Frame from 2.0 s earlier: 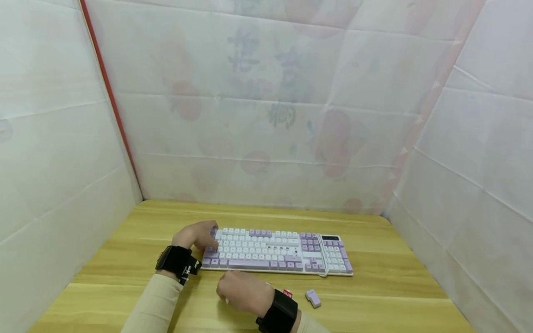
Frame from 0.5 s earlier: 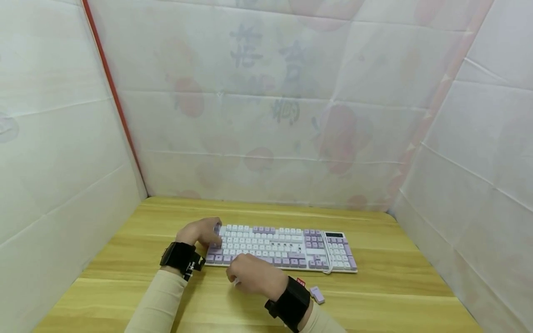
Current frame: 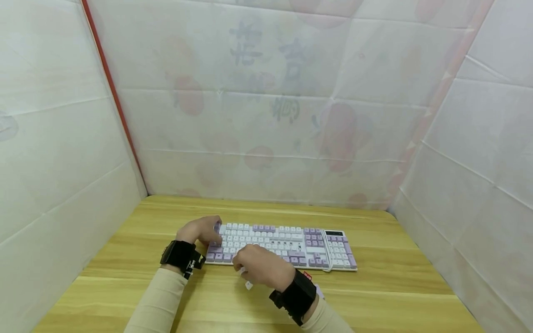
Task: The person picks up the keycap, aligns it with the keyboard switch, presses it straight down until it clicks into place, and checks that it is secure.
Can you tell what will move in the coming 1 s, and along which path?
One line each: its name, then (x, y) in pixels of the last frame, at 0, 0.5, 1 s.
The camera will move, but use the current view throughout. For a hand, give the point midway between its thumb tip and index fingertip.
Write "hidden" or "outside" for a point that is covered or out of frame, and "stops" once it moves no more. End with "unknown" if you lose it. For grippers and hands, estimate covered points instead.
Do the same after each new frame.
small white keycap: (242, 271) (249, 262) (253, 256)
right hand: (242, 279) (247, 268) (252, 263)

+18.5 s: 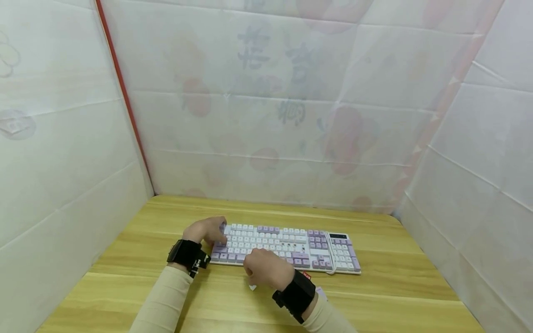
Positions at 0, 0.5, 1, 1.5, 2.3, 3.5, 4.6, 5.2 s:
small white keycap: (252, 286) (252, 283) (252, 281) (252, 278) (252, 278) (253, 279) (255, 273) (256, 269)

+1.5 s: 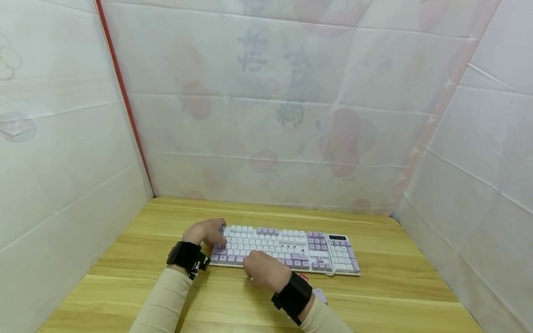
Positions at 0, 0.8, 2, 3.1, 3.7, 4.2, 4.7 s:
small white keycap: (252, 279) (252, 280) (253, 281) (255, 274) (255, 270) (256, 267) (258, 264)
right hand: (256, 287) (257, 282) (258, 277) (260, 269) stops

